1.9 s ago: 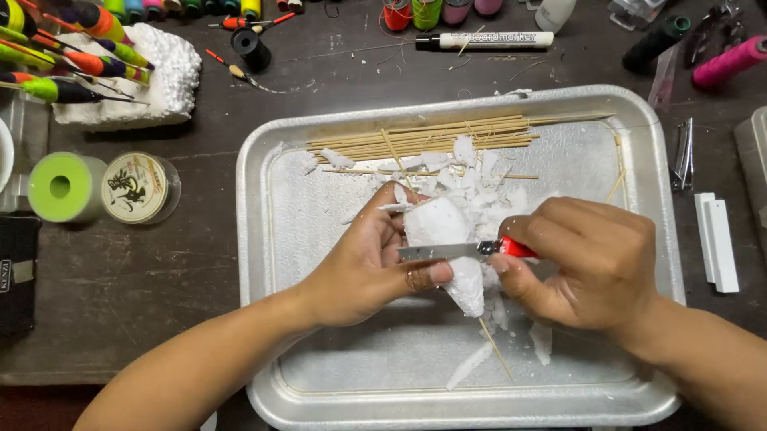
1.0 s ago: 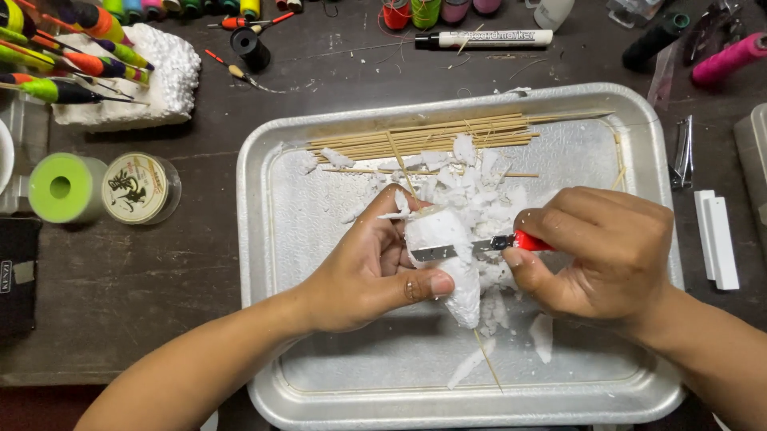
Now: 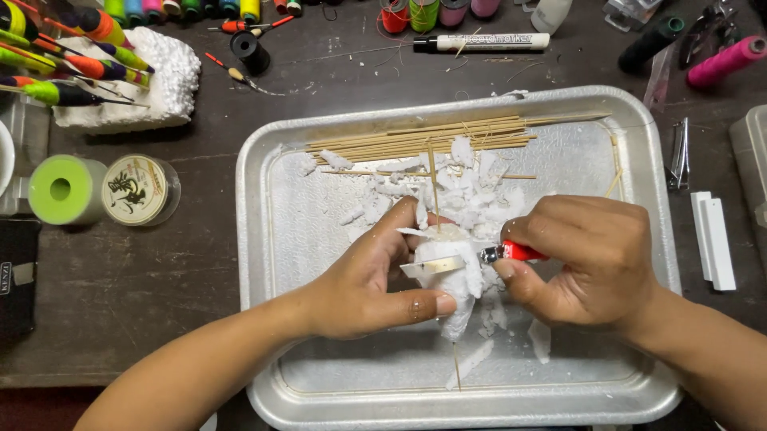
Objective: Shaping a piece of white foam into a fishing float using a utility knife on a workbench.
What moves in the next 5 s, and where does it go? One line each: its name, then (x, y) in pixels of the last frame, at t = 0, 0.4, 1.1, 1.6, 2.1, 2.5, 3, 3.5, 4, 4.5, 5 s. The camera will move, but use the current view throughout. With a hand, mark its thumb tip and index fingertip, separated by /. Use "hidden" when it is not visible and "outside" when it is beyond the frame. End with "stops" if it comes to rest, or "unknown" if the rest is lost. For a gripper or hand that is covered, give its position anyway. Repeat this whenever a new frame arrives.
white foam float body on a bamboo skewer: (447, 279) (450, 286) (455, 255) (465, 268) (485, 226) (464, 231) (476, 252) (466, 230) (491, 244) (461, 240) (445, 233)
red-handled utility knife: (495, 253) (493, 257) (537, 210) (516, 212) (548, 165) (525, 184) (553, 156) (544, 172) (540, 178) (524, 196) (500, 234)
left hand: (451, 303)/(462, 225) (451, 311)/(461, 247) (459, 289)/(438, 224) (433, 224)/(435, 237) (424, 215)/(438, 190) (459, 269)/(443, 203) (458, 279)/(468, 223) (454, 259)/(450, 201) (447, 243)/(446, 231) (466, 272)/(439, 210) (446, 252)/(431, 203)
right hand: (501, 259)/(516, 250) (499, 270)/(513, 255) (512, 233)/(495, 215) (479, 272)/(474, 229) (513, 220)/(504, 181) (497, 233)/(490, 198) (505, 192)/(509, 197) (505, 231)/(490, 183) (512, 238)/(490, 197) (512, 232)/(490, 192) (510, 247)/(513, 244)

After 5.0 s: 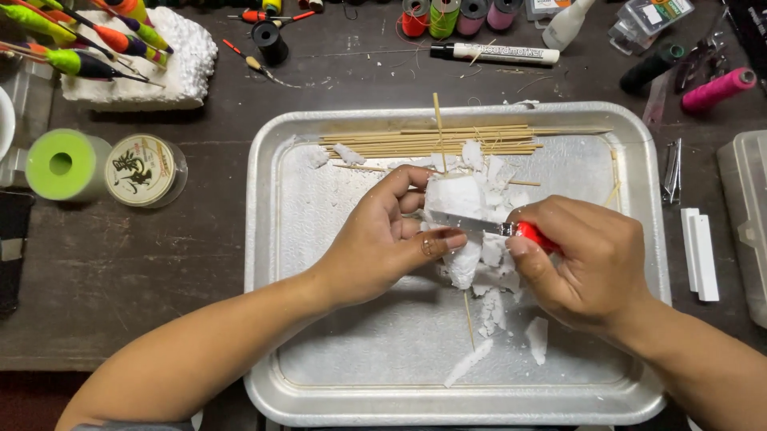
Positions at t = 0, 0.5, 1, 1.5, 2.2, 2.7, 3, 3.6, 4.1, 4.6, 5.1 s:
white foam float body on a bamboo skewer: (457, 225) (459, 236) (463, 248) (457, 229) (455, 243) (456, 256) (455, 255) (453, 254) (432, 196) (444, 207) (455, 224)
red-handled utility knife: (508, 229) (506, 230) (505, 232) (528, 200) (511, 234) (511, 242) (515, 236) (519, 222) (540, 177) (529, 190) (492, 241)
left hand: (458, 242)/(443, 196) (460, 249)/(441, 216) (462, 263)/(447, 228) (450, 248)/(462, 201) (467, 269)/(442, 227) (471, 285)/(448, 241) (465, 288)/(452, 242) (459, 280)/(451, 234) (428, 195)/(431, 171) (452, 238)/(423, 187) (466, 256)/(440, 189)
right hand: (520, 240)/(518, 240) (516, 237)/(519, 238) (514, 240)/(519, 240) (539, 208)/(539, 233) (518, 241)/(527, 235) (519, 251)/(527, 244) (525, 244)/(537, 240) (529, 231)/(537, 238) (550, 186)/(527, 211) (541, 200)/(535, 206) (499, 245)/(506, 234)

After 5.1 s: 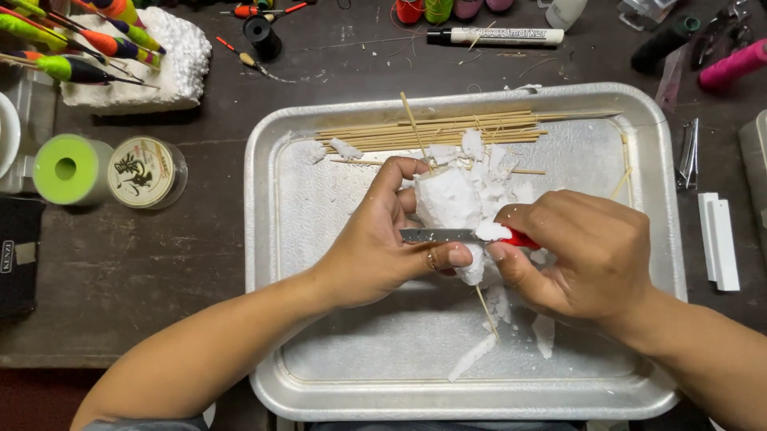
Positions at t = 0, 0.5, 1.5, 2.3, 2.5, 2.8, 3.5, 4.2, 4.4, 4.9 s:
white foam float body on a bamboo skewer: (452, 219) (454, 229) (454, 240) (458, 227) (454, 224) (457, 232) (450, 236) (441, 202) (423, 175) (453, 206)
red-handled utility knife: (491, 236) (490, 243) (525, 196) (493, 238) (498, 232) (497, 234) (522, 197) (538, 184) (546, 170) (509, 219)
left hand: (463, 253)/(437, 183) (466, 261)/(433, 202) (463, 276)/(438, 211) (461, 257)/(460, 183) (454, 250)/(452, 184) (461, 258)/(454, 208) (449, 258)/(456, 203) (440, 231)/(444, 175) (405, 195)/(432, 137) (464, 243)/(461, 173)
right hand: (498, 241)/(506, 228) (501, 246)/(508, 238) (535, 204)/(539, 202) (504, 242)/(513, 238) (507, 235)/(515, 231) (504, 238)/(517, 230) (532, 204)/(536, 209) (554, 190)/(549, 203) (555, 173)/(540, 215) (513, 227)/(525, 223)

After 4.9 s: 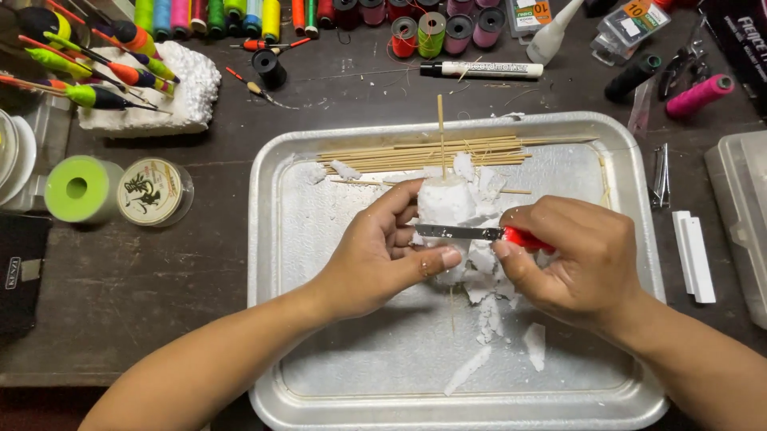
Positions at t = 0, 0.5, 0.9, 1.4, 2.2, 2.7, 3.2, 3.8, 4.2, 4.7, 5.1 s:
white foam float body on a bamboo skewer: (445, 223) (449, 237) (451, 244) (451, 244) (445, 238) (442, 234) (451, 249) (447, 257) (445, 259) (427, 217) (427, 220)
red-handled utility knife: (496, 235) (493, 240) (494, 245) (500, 237) (518, 220) (506, 228) (495, 250) (501, 242) (512, 227) (516, 220) (516, 205)
left hand: (455, 257)/(452, 193) (459, 274)/(440, 227) (462, 280)/(441, 236) (463, 284)/(430, 239) (448, 273)/(449, 225) (444, 258)/(454, 201) (465, 284)/(465, 234) (465, 292)/(459, 246) (460, 292)/(459, 253) (415, 216)/(439, 186) (413, 224)/(440, 185)
right hand: (499, 242)/(511, 238) (499, 245)/(508, 243) (501, 252)/(506, 249) (509, 244)/(511, 243) (523, 226)/(523, 232) (514, 241)/(519, 238) (506, 264)/(512, 244) (515, 260)/(519, 240) (522, 237)/(524, 231) (523, 231)/(536, 247) (526, 212)/(527, 226)

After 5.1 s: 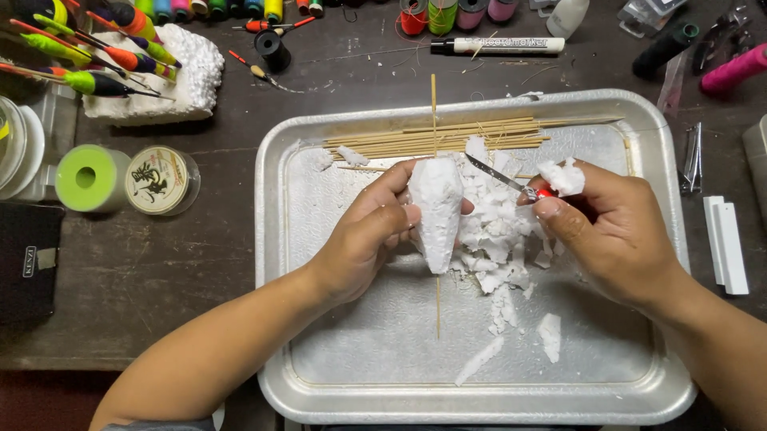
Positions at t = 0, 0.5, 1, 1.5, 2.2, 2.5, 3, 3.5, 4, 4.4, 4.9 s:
white foam float body on a bamboo skewer: (436, 210) (455, 226) (461, 241) (467, 253) (455, 234) (457, 227) (458, 237) (457, 246) (452, 234) (455, 226) (464, 247)
red-handled utility knife: (532, 193) (510, 225) (510, 234) (507, 245) (527, 208) (506, 225) (500, 238) (501, 241) (531, 207) (514, 238) (513, 227)
left hand: (421, 214)/(450, 172) (464, 254)/(462, 204) (471, 274)/(459, 227) (475, 289)/(468, 239) (448, 244)/(455, 194) (443, 238)/(459, 182) (459, 257)/(463, 207) (461, 268)/(460, 219) (447, 254)/(463, 191) (458, 254)/(446, 192) (466, 277)/(448, 221)
right hand: (542, 200)/(543, 215) (521, 233)/(555, 243) (524, 235)/(534, 234) (519, 248)/(524, 242) (541, 216)/(538, 216) (520, 236)/(521, 225) (509, 249)/(520, 230) (513, 249)/(524, 230) (547, 215)/(547, 222) (530, 246)/(534, 239) (525, 236)/(529, 227)

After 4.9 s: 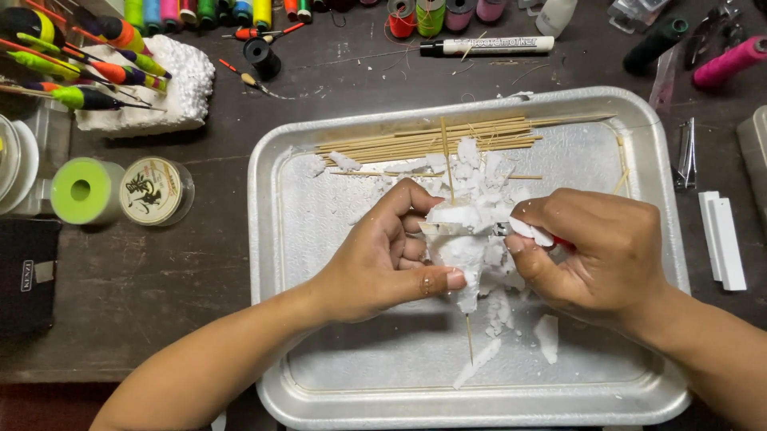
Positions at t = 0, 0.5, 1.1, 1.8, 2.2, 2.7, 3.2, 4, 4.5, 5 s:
white foam float body on a bamboo skewer: (455, 250) (459, 259) (457, 260) (449, 240) (452, 247) (456, 255) (444, 237) (458, 255) (458, 262) (458, 272)
red-handled utility knife: (505, 229) (496, 239) (514, 212) (494, 236) (497, 235) (493, 236) (521, 210) (490, 248) (495, 247) (502, 241)
left hand: (458, 281)/(439, 225) (463, 292)/(441, 236) (454, 289)/(443, 234) (456, 260)/(454, 208) (458, 273)/(452, 225) (464, 284)/(449, 238) (443, 257)/(450, 193) (468, 284)/(458, 230) (464, 293)/(460, 239) (465, 303)/(453, 251)
right hand: (516, 238)/(521, 228) (511, 251)/(511, 239) (525, 220)/(527, 225) (507, 244)/(509, 232) (512, 244)/(513, 232) (507, 245)/(509, 233) (535, 215)/(531, 221) (504, 252)/(510, 243) (508, 255)/(516, 242) (516, 250)/(523, 240)

